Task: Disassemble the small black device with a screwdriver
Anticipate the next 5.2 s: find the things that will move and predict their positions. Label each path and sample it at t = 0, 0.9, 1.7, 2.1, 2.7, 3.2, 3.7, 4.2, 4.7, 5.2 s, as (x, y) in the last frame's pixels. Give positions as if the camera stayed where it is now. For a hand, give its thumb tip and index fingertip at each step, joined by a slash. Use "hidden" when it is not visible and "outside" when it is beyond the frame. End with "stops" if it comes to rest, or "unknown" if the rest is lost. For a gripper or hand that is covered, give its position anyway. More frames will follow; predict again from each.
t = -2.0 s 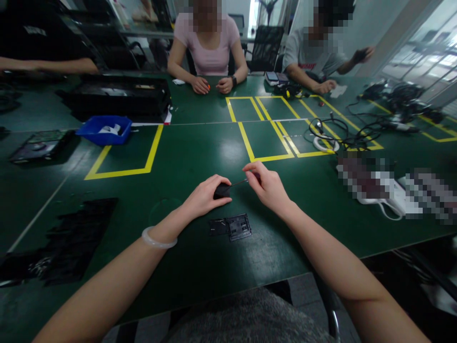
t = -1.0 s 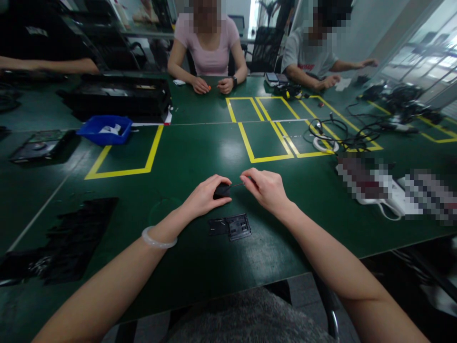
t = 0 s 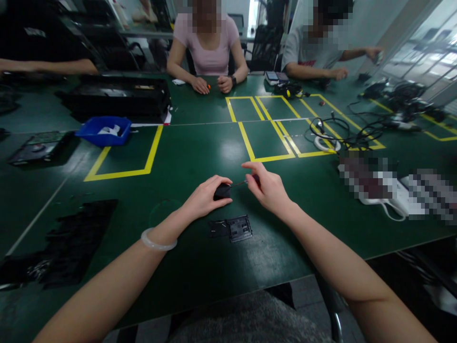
right hand: (248, 176)/(241, 167) (245, 176)/(242, 176) (245, 177)/(244, 178) (246, 177)/(245, 177) (247, 177)/(244, 173) (246, 177)/(244, 178) (248, 176)/(244, 172) (246, 176)/(244, 178) (247, 176)/(244, 174) (248, 177)/(244, 169)

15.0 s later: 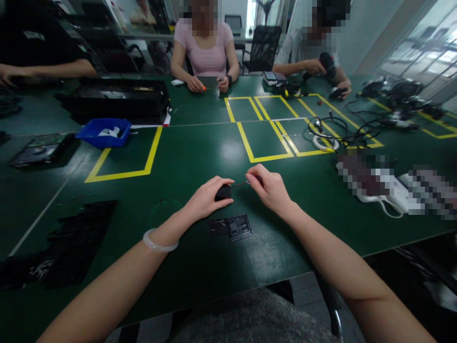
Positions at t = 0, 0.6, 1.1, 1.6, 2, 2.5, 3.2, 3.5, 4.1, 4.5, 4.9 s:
right hand: (247, 176)/(246, 179) (249, 176)/(245, 170) (247, 177)/(245, 177) (245, 177)/(245, 180) (245, 176)/(244, 178) (248, 175)/(243, 173) (249, 174)/(244, 169) (245, 174)/(245, 176) (248, 173)/(245, 172) (248, 173)/(244, 169) (246, 175)/(244, 176)

